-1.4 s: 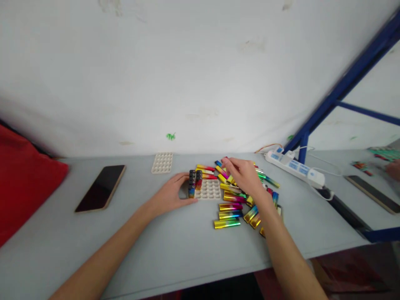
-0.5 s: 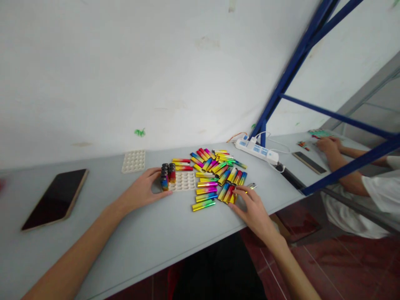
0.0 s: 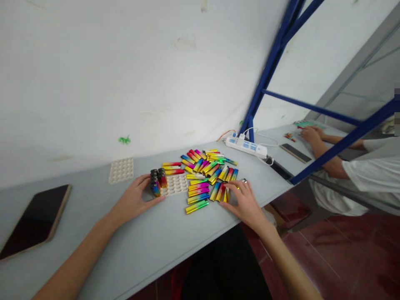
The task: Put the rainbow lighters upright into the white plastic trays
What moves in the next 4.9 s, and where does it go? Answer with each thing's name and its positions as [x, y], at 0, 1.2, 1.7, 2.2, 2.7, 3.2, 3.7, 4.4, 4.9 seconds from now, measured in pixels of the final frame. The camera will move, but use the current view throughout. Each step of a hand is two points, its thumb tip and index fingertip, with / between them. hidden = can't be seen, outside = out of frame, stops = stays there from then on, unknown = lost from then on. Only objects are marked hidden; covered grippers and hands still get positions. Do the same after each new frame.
gold and silver lighter: hidden [223, 178] [177, 160] [187, 173] [185, 175] [173, 178] [168, 184] stops
right hand: [221, 201]/[221, 187] [214, 180]/[214, 174] [166, 165]/[172, 167] [173, 173]/[189, 181] [171, 174]/[183, 182] [169, 179]/[174, 184] [163, 189]/[169, 190] [188, 176]/[189, 174] [189, 171]/[190, 169]

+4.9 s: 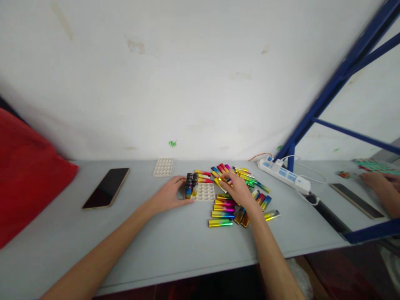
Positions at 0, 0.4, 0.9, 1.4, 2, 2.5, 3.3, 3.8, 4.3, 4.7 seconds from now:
red and gold lighter: [202, 172] [202, 172] [202, 172] [202, 173] [212, 166] [213, 169] [206, 183] [194, 191] stops
right hand: [218, 182]/[219, 180] [214, 179]/[213, 178] [214, 178]/[212, 178] [204, 175]/[204, 176] [208, 162]/[210, 166] [201, 164]/[206, 177] [197, 176]/[209, 188] [190, 196]/[195, 195] [197, 181]/[204, 188] [221, 170]/[218, 170]

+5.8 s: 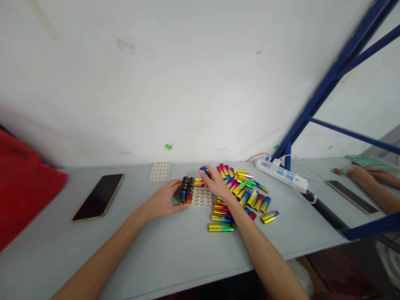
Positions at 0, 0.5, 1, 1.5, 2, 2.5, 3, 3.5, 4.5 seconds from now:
blue and gold lighter: [206, 171] [210, 177] [209, 177] [204, 178] [204, 181] [199, 183] stops
green and gold lighter: hidden hidden hidden hidden hidden hidden hidden [238, 181] [214, 179]
right hand: [196, 171]/[200, 176] [200, 174]/[208, 183] [201, 176]/[207, 184] [198, 178]/[203, 187] [194, 185]/[202, 188] [201, 181]/[202, 180] [238, 177]/[241, 176] [233, 183]/[235, 182] [204, 173]/[213, 185]

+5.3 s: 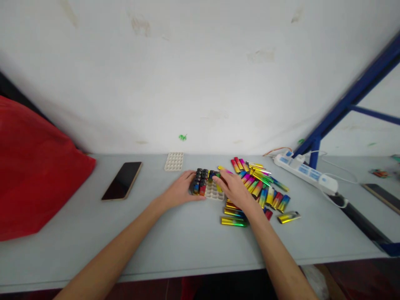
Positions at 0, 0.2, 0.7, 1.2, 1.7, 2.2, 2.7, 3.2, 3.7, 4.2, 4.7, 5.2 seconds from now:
gold and silver lighter: [256, 166] [256, 166] [256, 166] [254, 161] [253, 158] [224, 170] [222, 175] [216, 187] [214, 181] [210, 182] stops
blue and gold lighter: [280, 185] [280, 185] [280, 185] [280, 185] [280, 185] [280, 185] [280, 185] [280, 185] [280, 185] [280, 185] [277, 182] [269, 157]
right hand: [211, 175]/[217, 184] [210, 180]/[214, 185] [209, 182]/[212, 184] [248, 156]/[244, 156] [248, 159]/[247, 160] [222, 155]/[220, 176] [218, 161]/[217, 181] [207, 178]/[213, 183] [203, 184]/[210, 186] [224, 169]/[228, 179] [276, 183]/[279, 183] [270, 157]/[270, 160]

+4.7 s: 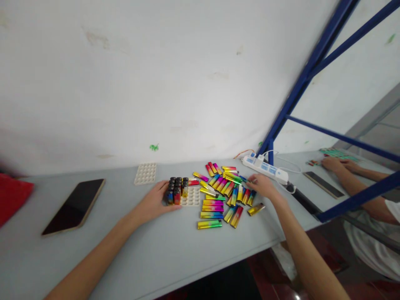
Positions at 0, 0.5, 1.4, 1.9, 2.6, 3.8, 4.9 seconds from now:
blue and gold lighter: [246, 181] [234, 160] [199, 178] [201, 181] [189, 189] [186, 193] [186, 193]
magenta and gold lighter: [213, 203] [213, 203] hidden hidden hidden [213, 204] [197, 188]
right hand: [246, 182]/[249, 182] [235, 160]/[237, 162] [188, 175]/[194, 186] [190, 177]/[197, 186] [178, 190]/[192, 196] [220, 205]/[219, 204] [193, 170]/[200, 192]

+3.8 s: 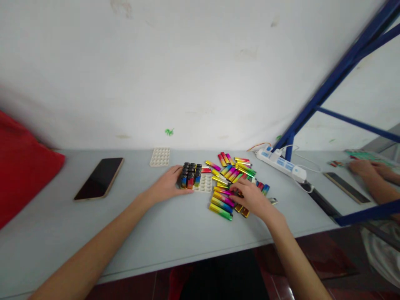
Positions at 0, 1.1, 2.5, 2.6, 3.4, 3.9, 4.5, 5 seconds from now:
magenta and gold lighter: [224, 192] [212, 174] [210, 177] [210, 179] [206, 179] [197, 182] stops
magenta and gold lighter: [231, 159] [231, 159] [231, 159] [231, 159] [231, 159] [231, 159] [229, 158] [230, 148]
right hand: [230, 194]/[229, 193] [207, 157]/[213, 179] [206, 163]/[209, 181] [204, 167]/[209, 184] [194, 177]/[200, 181] [190, 183]/[200, 189] [228, 157]/[227, 158] [225, 150]/[224, 151]

